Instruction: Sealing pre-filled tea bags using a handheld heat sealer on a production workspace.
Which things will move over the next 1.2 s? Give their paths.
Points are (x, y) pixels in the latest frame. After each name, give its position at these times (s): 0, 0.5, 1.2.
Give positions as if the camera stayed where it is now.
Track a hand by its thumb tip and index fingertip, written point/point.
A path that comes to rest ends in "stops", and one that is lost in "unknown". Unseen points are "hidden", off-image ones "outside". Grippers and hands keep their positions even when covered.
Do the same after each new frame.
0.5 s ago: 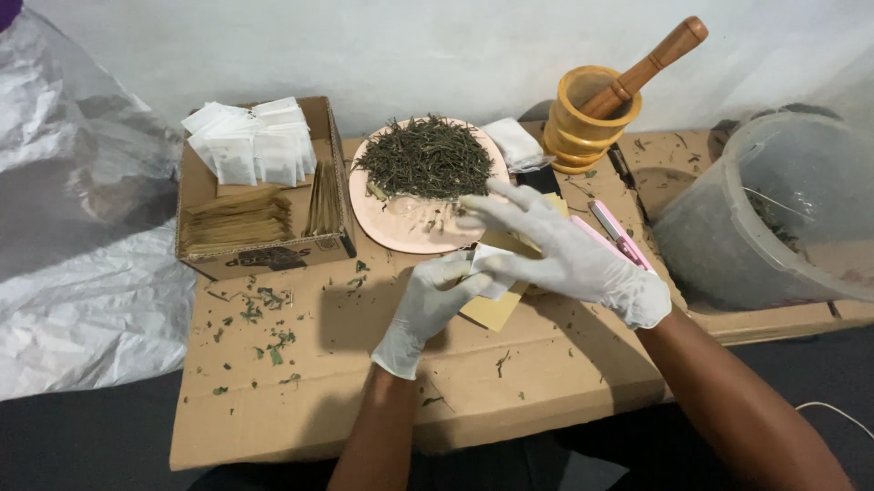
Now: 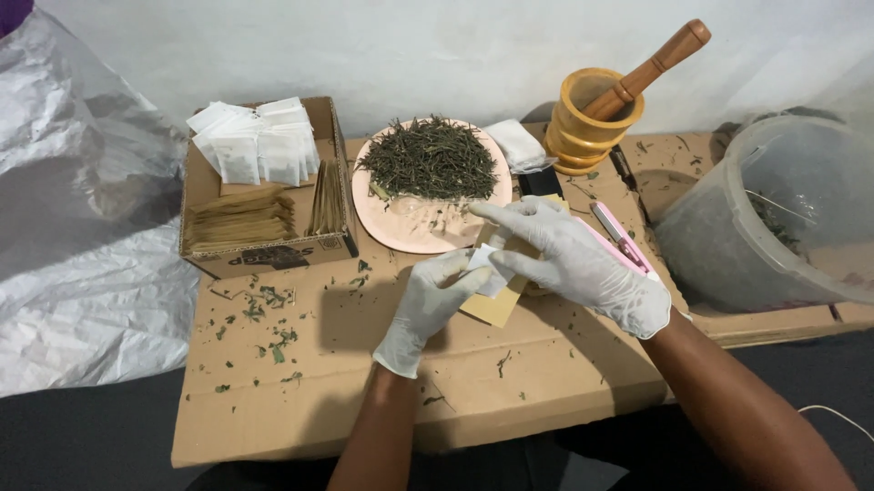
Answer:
white tea bag: (489, 270) (482, 271) (510, 258)
tan paper sachet: (497, 284) (492, 283) (459, 274)
left hand: (499, 273)/(494, 278) (489, 273)/(478, 281) (440, 263)/(453, 269)
right hand: (498, 261)/(479, 209) (501, 269)/(484, 264) (503, 238)/(501, 238)

